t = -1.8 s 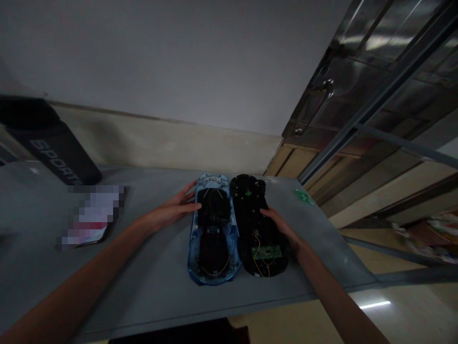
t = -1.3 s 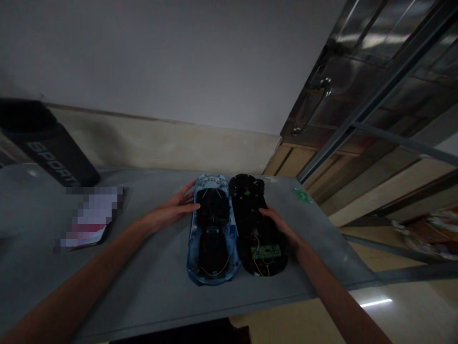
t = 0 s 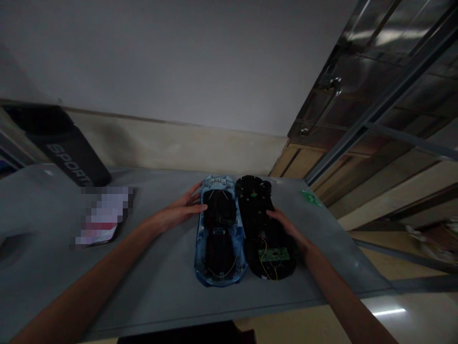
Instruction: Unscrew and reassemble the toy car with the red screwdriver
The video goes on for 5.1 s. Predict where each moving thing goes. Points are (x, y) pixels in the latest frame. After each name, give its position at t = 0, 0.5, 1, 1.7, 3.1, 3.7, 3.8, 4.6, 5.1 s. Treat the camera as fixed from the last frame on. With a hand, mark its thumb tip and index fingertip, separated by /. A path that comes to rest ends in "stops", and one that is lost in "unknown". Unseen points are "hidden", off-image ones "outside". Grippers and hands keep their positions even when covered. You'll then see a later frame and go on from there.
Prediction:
black toy car chassis: (264, 228) (264, 228) (264, 228) (264, 228) (263, 228) (281, 221) (288, 220) (247, 220) (220, 231)
right hand: (263, 211)/(258, 209) (263, 211)/(259, 209) (263, 211)/(258, 210) (263, 210)/(258, 208) (263, 211)/(259, 211) (281, 207)/(266, 206) (288, 201)/(265, 201) (230, 191)/(235, 176) (199, 210)/(218, 187)

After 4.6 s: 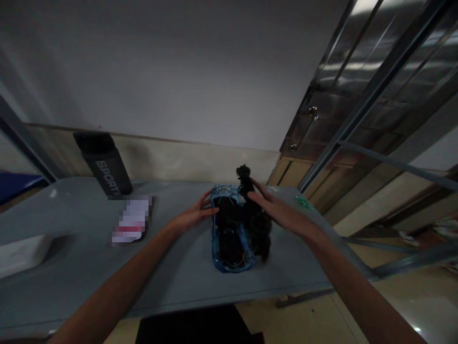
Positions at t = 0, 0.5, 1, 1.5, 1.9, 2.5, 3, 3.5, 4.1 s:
black toy car chassis: (255, 215) (232, 228) stops
right hand: (241, 194)/(242, 183) (214, 211)/(228, 193) (234, 213)/(226, 200) (249, 212)/(250, 213) (252, 219)/(250, 223) (245, 214)/(245, 216) (241, 218)/(245, 213) (283, 216)/(281, 217) (272, 220)/(271, 222)

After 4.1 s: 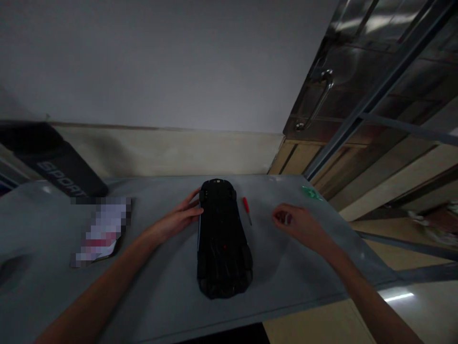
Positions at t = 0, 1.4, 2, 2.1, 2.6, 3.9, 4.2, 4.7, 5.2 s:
red screwdriver: (247, 209) (247, 209) (248, 191) (251, 188) (250, 197) stops
left hand: (204, 209)/(206, 187) (203, 216)/(207, 186) (204, 221)/(205, 187) (205, 220)/(205, 186) (204, 221)/(207, 187) (203, 216)/(206, 186) stops
right hand: (273, 219)/(272, 222) (240, 192)/(240, 193) (247, 190)/(244, 183) (250, 187)/(249, 179) (249, 196)/(250, 186) (241, 199)/(236, 192) (242, 201)/(231, 193) stops

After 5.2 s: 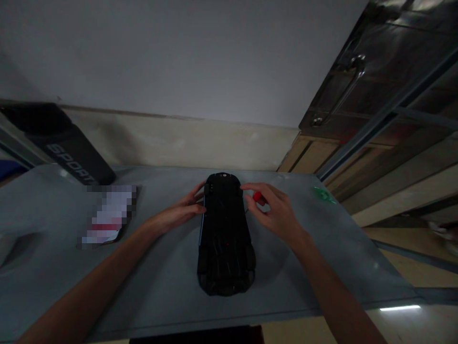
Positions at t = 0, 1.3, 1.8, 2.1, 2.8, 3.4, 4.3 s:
red screwdriver: (257, 199) (256, 200) (254, 200) (256, 201) (254, 194) (215, 203) (204, 200)
left hand: (205, 210)/(211, 181) (206, 211)/(213, 181) (208, 214)/(212, 181) (206, 213)/(211, 181) (205, 211)/(211, 182) (204, 211)/(212, 181) (206, 212)/(211, 194)
right hand: (248, 197)/(240, 191) (247, 199)/(238, 194) (250, 200)/(238, 194) (248, 199)/(239, 195) (249, 189)/(250, 190) (209, 203)/(211, 206) (197, 200)/(199, 204)

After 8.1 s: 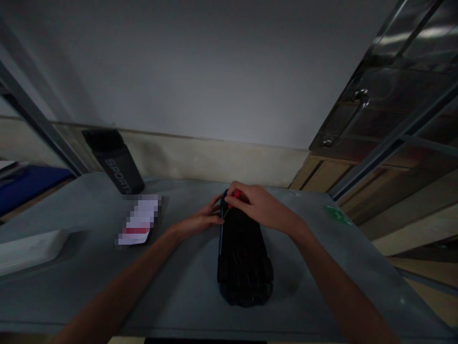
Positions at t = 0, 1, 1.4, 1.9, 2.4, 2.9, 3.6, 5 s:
red screwdriver: (233, 200) (264, 221) (266, 231) stops
left hand: (224, 223)/(230, 195) (217, 205)/(221, 191) (216, 212)/(223, 206) (216, 212)/(223, 208) stops
right hand: (226, 199)/(230, 203) (259, 212)/(258, 212) (259, 208)/(255, 206) stops

